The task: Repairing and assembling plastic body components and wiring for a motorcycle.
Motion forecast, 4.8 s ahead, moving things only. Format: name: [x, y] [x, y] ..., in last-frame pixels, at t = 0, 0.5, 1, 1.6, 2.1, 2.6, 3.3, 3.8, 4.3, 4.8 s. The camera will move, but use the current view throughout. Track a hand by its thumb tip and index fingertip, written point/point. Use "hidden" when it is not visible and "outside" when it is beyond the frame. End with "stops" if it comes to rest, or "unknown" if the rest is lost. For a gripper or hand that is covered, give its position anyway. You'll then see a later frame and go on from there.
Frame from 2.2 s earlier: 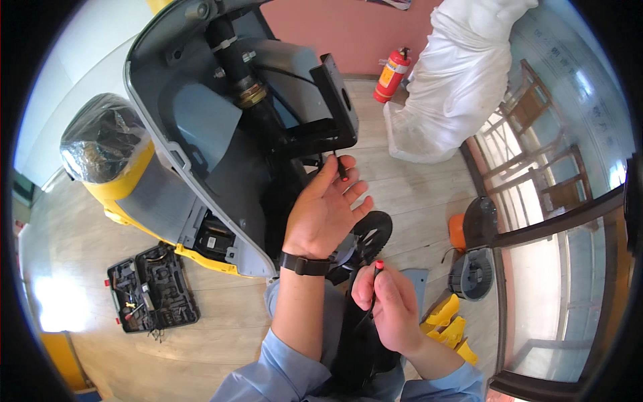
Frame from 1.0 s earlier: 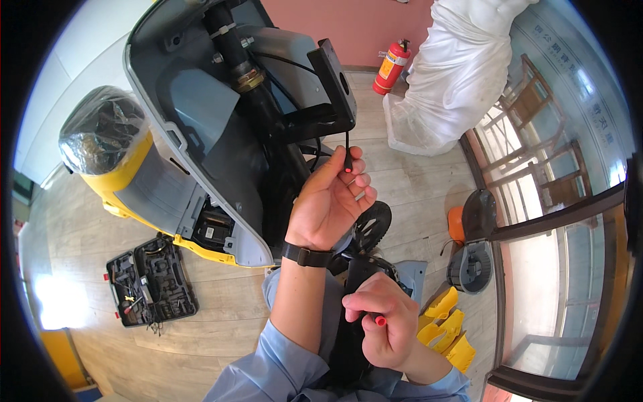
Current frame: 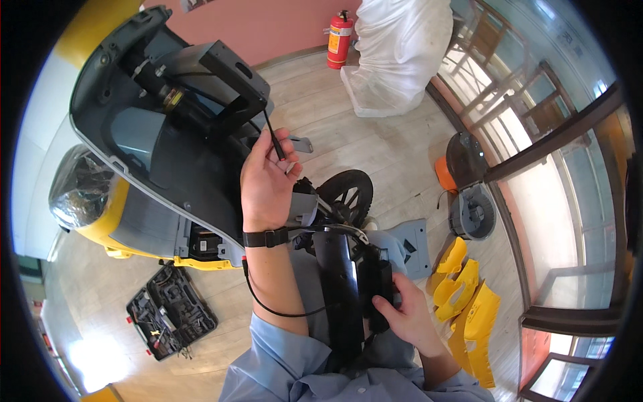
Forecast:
black headlight unit with cable: [350, 291] [412, 270] [512, 297] [534, 293] [475, 311] [476, 233] [415, 180] [427, 195] stops
black cable with red connector: [277, 147] [297, 146] hidden hidden hidden hidden hidden hidden hidden hidden
large gray leg shield panel: [156, 156] [156, 156] [156, 156] [156, 156] [156, 156] [156, 156] [156, 156] [156, 156] [156, 156] [181, 149]
left hand: [265, 136]/[284, 135] [314, 182]/[310, 165] [405, 332]/[427, 313] [330, 311]/[324, 320] [236, 298]/[234, 307] [224, 305]/[217, 319] [256, 327]/[239, 339] [269, 324]/[250, 333] [261, 288]/[247, 293] [212, 194]/[190, 169]
right hand: [375, 300]/[387, 279] [435, 274]/[436, 264] [516, 289]/[515, 270] [534, 300]/[532, 295] [477, 318]/[479, 319] [473, 235]/[477, 230] [417, 189]/[422, 190] [416, 204]/[421, 200] [346, 177]/[347, 164] [252, 108]/[265, 81]

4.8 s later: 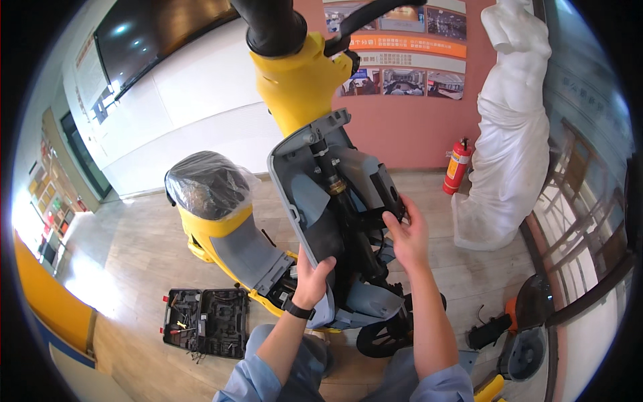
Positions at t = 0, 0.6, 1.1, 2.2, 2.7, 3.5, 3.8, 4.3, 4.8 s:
large gray leg shield panel: [320, 216] [307, 219] [309, 218] [311, 216] [313, 216] [324, 216] [331, 215] [317, 242] [317, 242]
left hand: [330, 260]/[320, 234] [322, 268]/[320, 250] [313, 273]/[315, 245] [273, 165]/[292, 141] [278, 164]/[290, 142] [301, 139]/[294, 129] [277, 147]/[266, 123] [335, 344]/[336, 342] [343, 378]/[342, 377]
right hand: [385, 213]/[398, 195] [387, 237]/[393, 223] [379, 243]/[386, 235] [379, 242]/[385, 231] [378, 243]/[385, 231] [379, 243]/[385, 233] [386, 240]/[389, 233] [414, 257]/[418, 260] [470, 339]/[468, 343]

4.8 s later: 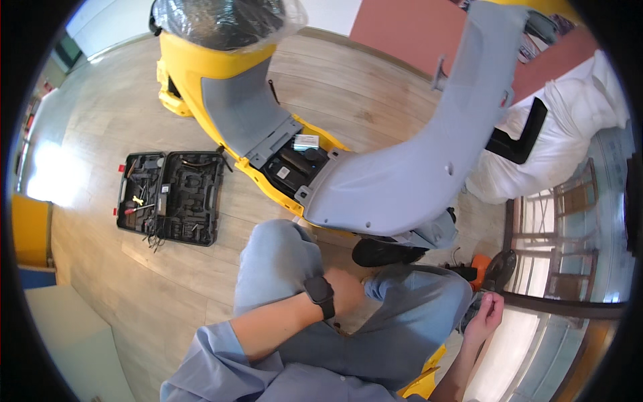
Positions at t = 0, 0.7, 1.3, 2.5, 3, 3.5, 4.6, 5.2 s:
black cordless drill: hidden hidden hidden [343, 353] [374, 360] [525, 355] [426, 288] [425, 289]
large gray leg shield panel: [457, 141] [454, 115] [464, 142] [428, 116] stops
left hand: [350, 299]/[346, 296] [391, 220]/[388, 192] [389, 220]/[386, 211] [399, 254]/[419, 245] [406, 238]/[414, 231] [391, 236]/[390, 229] [376, 231]/[376, 233] [379, 231]/[381, 236]
right hand: [488, 297]/[484, 299] [407, 250]/[414, 236] [436, 256]/[442, 247] [337, 357]/[355, 356] [367, 365]/[383, 359] [515, 359]/[524, 337] [429, 297]/[409, 292] [429, 296]/[408, 292]

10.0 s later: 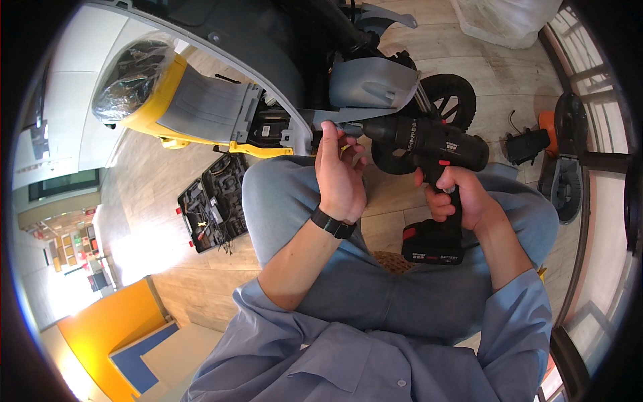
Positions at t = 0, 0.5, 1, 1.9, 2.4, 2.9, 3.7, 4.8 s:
black cordless drill: [438, 169] [439, 169] [439, 169] [442, 171] [444, 174] [446, 172] [557, 175] [550, 194]
left hand: [322, 125]/[341, 137] [321, 125]/[342, 134] [323, 125]/[342, 137] [336, 132]/[341, 133] [342, 129]/[344, 128] [348, 125]/[341, 131] [402, 216]/[397, 213] [359, 232]/[357, 234]
right hand: [444, 184]/[421, 182] [445, 184]/[422, 182] [445, 185]/[422, 183] [450, 187]/[422, 183] [451, 187]/[424, 184] [452, 185]/[426, 183] [563, 177]/[546, 145] [553, 197]/[530, 176]

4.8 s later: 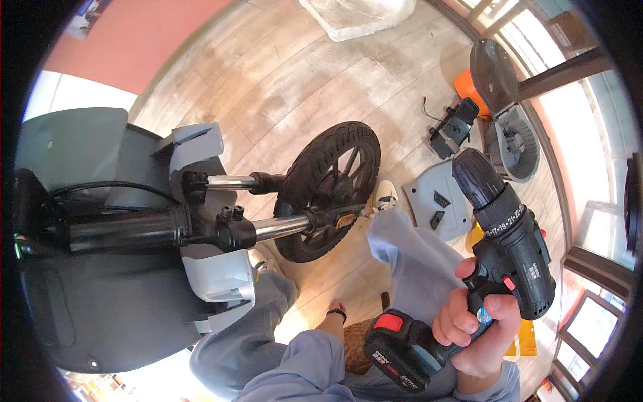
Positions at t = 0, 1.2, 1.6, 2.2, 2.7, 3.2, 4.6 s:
black cordless drill: [492, 286] [488, 287] [490, 272] [500, 217] [559, 189] [527, 227] [406, 295]
large gray leg shield panel: [100, 291] [100, 291] [100, 291] [100, 291] [100, 291] [100, 291] [77, 289]
left hand: [332, 292]/[331, 294] [337, 298]/[338, 301] [349, 290]/[349, 292] [173, 366]/[164, 361] [255, 326]/[256, 326] [217, 337]/[218, 337] [225, 303]/[212, 286]
right hand: [496, 295]/[461, 265] [495, 287]/[463, 263] [485, 270]/[455, 250] [528, 202]/[505, 179] [576, 191]/[562, 161] [550, 216]/[528, 187] [408, 308]/[362, 302]

